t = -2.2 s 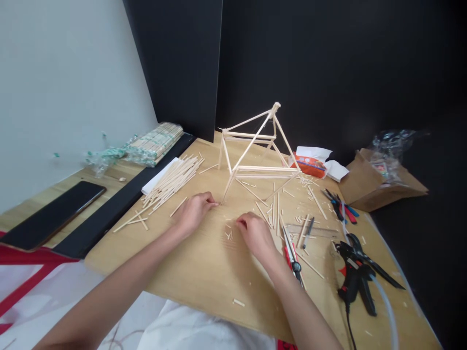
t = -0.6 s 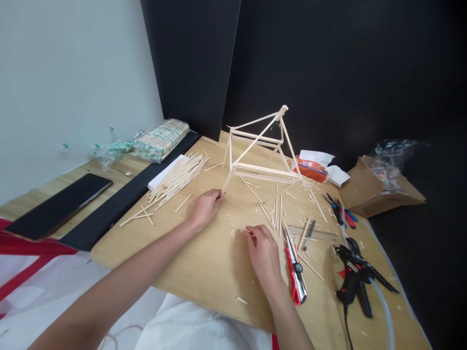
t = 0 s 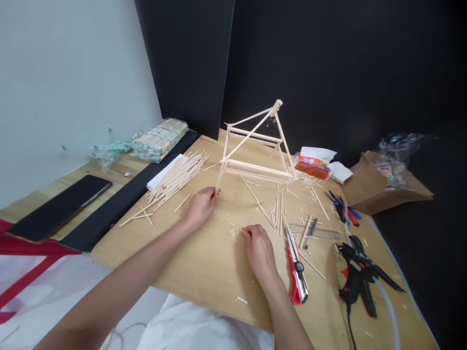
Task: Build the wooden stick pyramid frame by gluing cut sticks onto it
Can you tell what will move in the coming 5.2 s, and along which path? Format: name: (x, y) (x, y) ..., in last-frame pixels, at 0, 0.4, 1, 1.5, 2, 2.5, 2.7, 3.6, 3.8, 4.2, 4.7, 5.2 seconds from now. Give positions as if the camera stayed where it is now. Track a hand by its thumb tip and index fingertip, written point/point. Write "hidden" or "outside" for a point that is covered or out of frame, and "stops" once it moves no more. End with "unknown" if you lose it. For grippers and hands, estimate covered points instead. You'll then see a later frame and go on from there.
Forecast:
short cut wooden stick: (241, 229) (244, 224) (241, 226) (272, 210) (305, 179) (323, 175) (315, 174) (301, 177) stops
left hand: (216, 196)/(219, 195) (226, 210)/(226, 208) (231, 213)/(233, 219) (273, 197)/(278, 195) (293, 194)/(309, 186) (316, 176)/(323, 178) (300, 160)/(299, 158) (300, 162)/(292, 161) (301, 163)/(293, 161) (299, 167)/(295, 163) stops
right hand: (249, 231)/(243, 232) (250, 226)/(245, 226) (248, 228)/(241, 230) (270, 212)/(262, 209) (311, 180)/(301, 182) (324, 174)/(316, 176) (320, 172)/(310, 180) (305, 173)/(301, 183) (305, 173)/(303, 185) (306, 174)/(304, 187) (313, 182)/(307, 181) (306, 183)/(299, 178)

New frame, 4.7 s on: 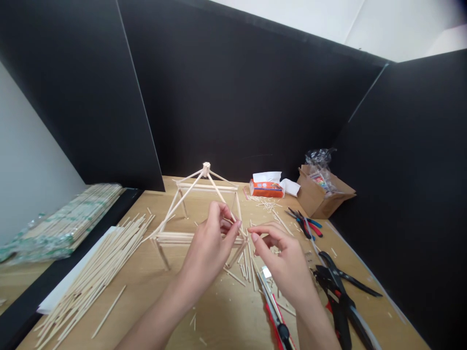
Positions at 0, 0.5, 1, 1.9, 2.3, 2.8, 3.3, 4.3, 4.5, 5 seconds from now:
short cut wooden stick: (243, 231) (240, 231) (239, 226) (240, 230) (241, 230) (241, 232) (241, 232) (252, 239) (251, 246) (238, 254)
left hand: (238, 222)/(230, 219) (238, 222)/(231, 221) (237, 223)/(232, 222) (237, 225)/(233, 221) (238, 224)/(232, 220) (237, 225)/(233, 221) (238, 225)/(233, 221) (249, 244)/(253, 240) (247, 247)/(248, 246) (237, 246)/(233, 245)
right hand: (254, 235)/(248, 235) (248, 238)/(239, 234) (246, 238)/(240, 232) (246, 239)/(240, 234) (249, 240)/(244, 233) (248, 242)/(241, 235) (249, 241)/(242, 236) (256, 243)/(249, 248) (254, 248)/(246, 253) (314, 323)/(311, 314)

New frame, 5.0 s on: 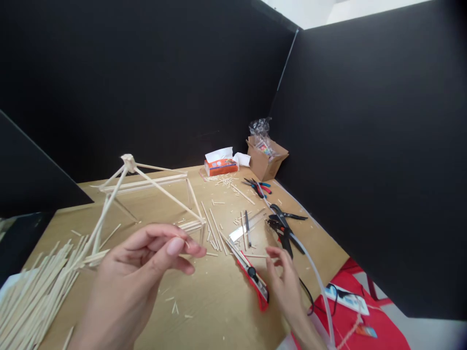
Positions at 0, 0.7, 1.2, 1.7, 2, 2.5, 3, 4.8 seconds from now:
black and red hot glue gun: (281, 231) (280, 236) (263, 231) (249, 228) (239, 226) (244, 226) (230, 219) hidden
short cut wooden stick: (185, 244) (181, 235) (169, 227) (167, 232) (168, 233) stops
left hand: (182, 237)/(179, 238) (184, 252)/(191, 234) (163, 243)/(175, 226) (160, 245)/(174, 228) (159, 245)/(173, 231) (160, 250)/(173, 234) stops
right hand: (268, 258)/(266, 253) (277, 246)/(276, 242) (257, 271)/(254, 277) unknown

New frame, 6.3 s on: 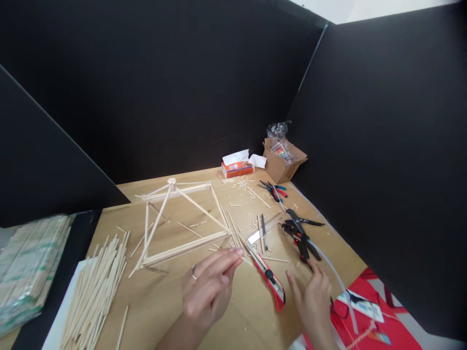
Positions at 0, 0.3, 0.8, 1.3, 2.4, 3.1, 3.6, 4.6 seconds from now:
short cut wooden stick: (247, 263) (250, 275) (248, 274) (258, 276) (228, 232) (227, 230) stops
right hand: (290, 271)/(307, 259) (273, 272)/(268, 266) (253, 266)/(247, 264) (258, 273)/(256, 272) (230, 225)/(233, 232) (228, 227)/(231, 233) stops

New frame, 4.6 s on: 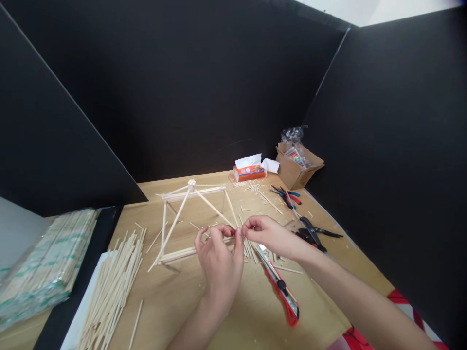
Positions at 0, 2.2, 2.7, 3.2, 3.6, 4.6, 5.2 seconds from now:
short cut wooden stick: hidden (201, 308) (208, 306) (206, 295) (211, 295) (239, 295) (242, 297)
right hand: (241, 232)/(243, 237) (272, 244)/(273, 223) (216, 300)/(213, 300) (214, 292)/(212, 298) (239, 288)/(235, 289) (261, 282)/(255, 288) (276, 283)/(264, 268)

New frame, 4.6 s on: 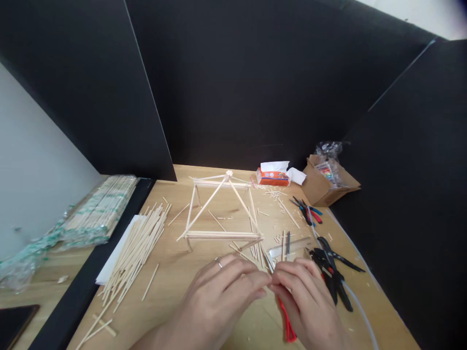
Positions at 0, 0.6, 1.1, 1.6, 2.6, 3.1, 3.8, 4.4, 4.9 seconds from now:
black and red hot glue gun: (325, 268) (325, 268) (325, 268) (322, 274) (309, 303) (310, 302) stops
short cut wooden stick: (269, 281) (271, 284) (262, 253) (263, 245) (250, 242) stops
left hand: (259, 289)/(271, 286) (255, 280)/(265, 286) (247, 257)/(251, 258) (253, 249)/(250, 250) (242, 243)/(239, 248) (242, 245)/(239, 248) stops
right hand: (281, 281)/(273, 284) (294, 287)/(284, 270) (324, 296)/(335, 303) unknown

